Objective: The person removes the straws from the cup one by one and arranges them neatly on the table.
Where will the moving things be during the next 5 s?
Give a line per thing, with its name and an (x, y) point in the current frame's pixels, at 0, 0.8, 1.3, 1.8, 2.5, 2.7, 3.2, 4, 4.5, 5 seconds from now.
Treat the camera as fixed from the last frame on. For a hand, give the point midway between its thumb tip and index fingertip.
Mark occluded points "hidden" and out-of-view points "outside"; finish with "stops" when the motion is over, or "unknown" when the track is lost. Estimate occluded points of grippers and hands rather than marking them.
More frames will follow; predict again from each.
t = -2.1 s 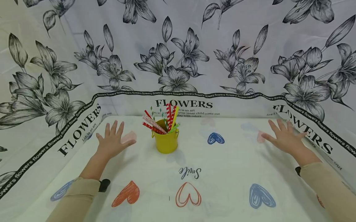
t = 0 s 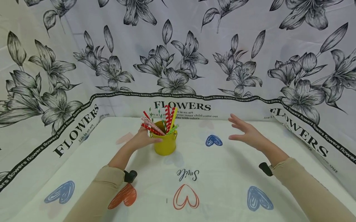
green and white striped straw: (171, 131) (171, 131) (171, 131) (171, 131) (172, 130) (174, 129) (181, 125) (198, 113) (203, 120) (203, 124)
left hand: (153, 130) (163, 127) (162, 127) (162, 128) (163, 128) (163, 128) (162, 129) (159, 126) stops
right hand: (227, 125) (197, 123) (182, 124) (171, 127) (169, 129) (171, 127) (182, 120) (204, 102) (203, 101) (199, 109)

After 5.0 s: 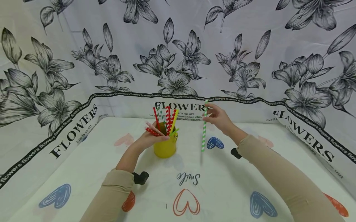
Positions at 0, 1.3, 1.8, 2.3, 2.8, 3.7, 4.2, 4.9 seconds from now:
green and white striped straw: (205, 126) (199, 137) (201, 139) (202, 140) (202, 138) stops
right hand: (200, 111) (194, 125) (195, 129) (196, 137) (196, 137) (196, 134) (197, 132) (190, 132)

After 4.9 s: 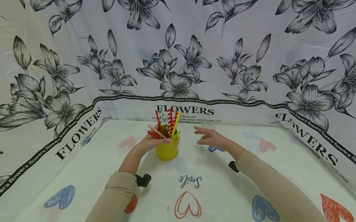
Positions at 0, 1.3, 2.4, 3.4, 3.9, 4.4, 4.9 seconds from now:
yellow straw: (175, 126) (176, 126) (182, 123) (211, 119) (213, 125) (213, 132) (211, 137)
right hand: (191, 135) (171, 122) (182, 111) (209, 100) (209, 110) (207, 120) (206, 127)

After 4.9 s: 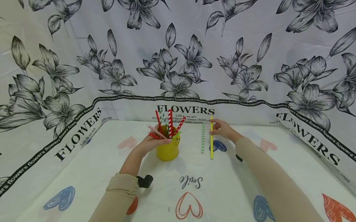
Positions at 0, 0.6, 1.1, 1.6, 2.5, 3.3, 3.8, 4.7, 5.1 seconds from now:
right hand: (206, 127) (206, 131) (207, 134) (208, 140) (208, 139) (208, 137) (204, 129) (183, 123) (178, 124)

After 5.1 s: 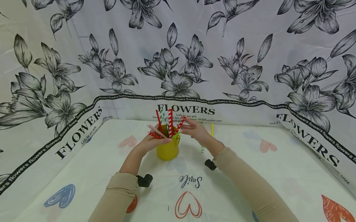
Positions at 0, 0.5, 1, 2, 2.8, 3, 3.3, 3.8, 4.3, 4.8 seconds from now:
red straw with white dots: (179, 128) (180, 128) (185, 125) (211, 122) (222, 132) (223, 133) (222, 136) (221, 140) (221, 144) (221, 144)
right hand: (178, 124) (175, 123) (183, 115) (214, 104) (218, 117) (217, 120) (216, 123) (216, 128) (215, 133) (216, 138)

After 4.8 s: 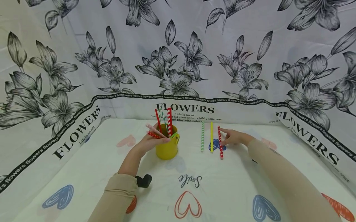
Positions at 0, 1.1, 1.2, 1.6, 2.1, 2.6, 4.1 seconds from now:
right hand: (216, 137) (215, 139) (216, 139) (216, 138) (216, 137) (215, 133) (163, 125)

